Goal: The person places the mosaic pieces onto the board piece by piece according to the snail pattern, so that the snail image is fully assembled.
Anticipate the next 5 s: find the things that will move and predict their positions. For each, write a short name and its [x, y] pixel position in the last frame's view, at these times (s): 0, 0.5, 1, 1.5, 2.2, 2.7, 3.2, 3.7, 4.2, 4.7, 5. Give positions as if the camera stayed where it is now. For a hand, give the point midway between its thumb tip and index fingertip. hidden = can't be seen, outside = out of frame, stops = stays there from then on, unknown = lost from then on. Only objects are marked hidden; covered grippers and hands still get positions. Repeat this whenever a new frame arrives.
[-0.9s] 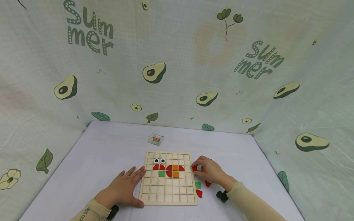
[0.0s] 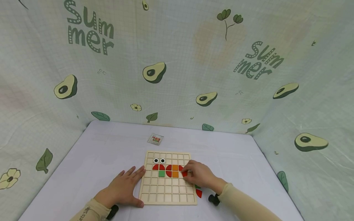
right hand: [184, 179] [184, 177] [184, 176] [184, 175] [199, 171] [202, 174] [206, 180] [206, 181] stops

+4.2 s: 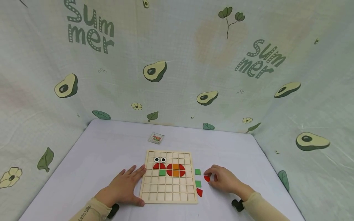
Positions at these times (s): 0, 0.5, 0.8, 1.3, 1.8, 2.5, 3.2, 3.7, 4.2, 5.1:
red quarter-circle tile: [207, 179] [207, 178] [207, 178] [208, 176] [200, 171] [170, 177] [162, 179] stops
right hand: [208, 182] [209, 182] [209, 181] [209, 180] [201, 175] [170, 180] [161, 184] [166, 182] [194, 172] [200, 175]

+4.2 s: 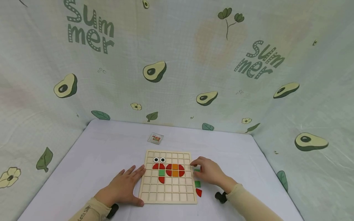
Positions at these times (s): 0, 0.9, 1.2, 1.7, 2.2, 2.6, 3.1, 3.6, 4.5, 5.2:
green square tile: [197, 171] [197, 173] [197, 172] [197, 173] [198, 172] [198, 171] [193, 168] [175, 175] [168, 181] [169, 180]
right hand: [193, 172] [199, 175] [200, 175] [200, 175] [200, 175] [200, 174] [195, 170] [176, 177] [170, 183] [196, 182]

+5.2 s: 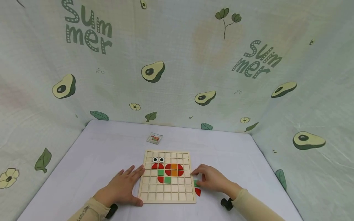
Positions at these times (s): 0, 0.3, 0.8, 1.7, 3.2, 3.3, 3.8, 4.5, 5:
green square tile: [196, 183] [196, 183] [197, 180] [198, 179] [199, 173] [196, 173] [178, 178] [174, 180] [174, 180]
right hand: [195, 182] [196, 185] [198, 184] [199, 183] [200, 177] [198, 176] [179, 181] [175, 184] [182, 182]

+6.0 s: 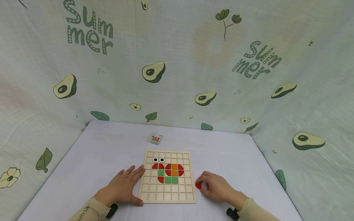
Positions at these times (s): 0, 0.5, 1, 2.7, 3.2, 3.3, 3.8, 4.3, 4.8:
red quarter-circle tile: [199, 186] [199, 183] [198, 179] [201, 180] [201, 179] [201, 179] [200, 177] [189, 176] [181, 179]
right hand: [200, 190] [200, 187] [200, 182] [200, 183] [201, 182] [201, 182] [200, 180] [188, 180] [181, 183]

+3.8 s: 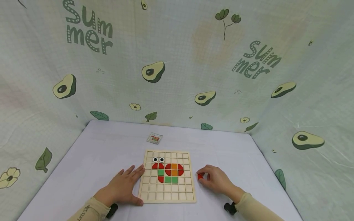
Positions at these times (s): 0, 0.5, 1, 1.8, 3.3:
red quarter-circle tile: [200, 177] [188, 176] [181, 179] stops
right hand: [200, 180] [188, 179] [181, 182] [182, 183] unknown

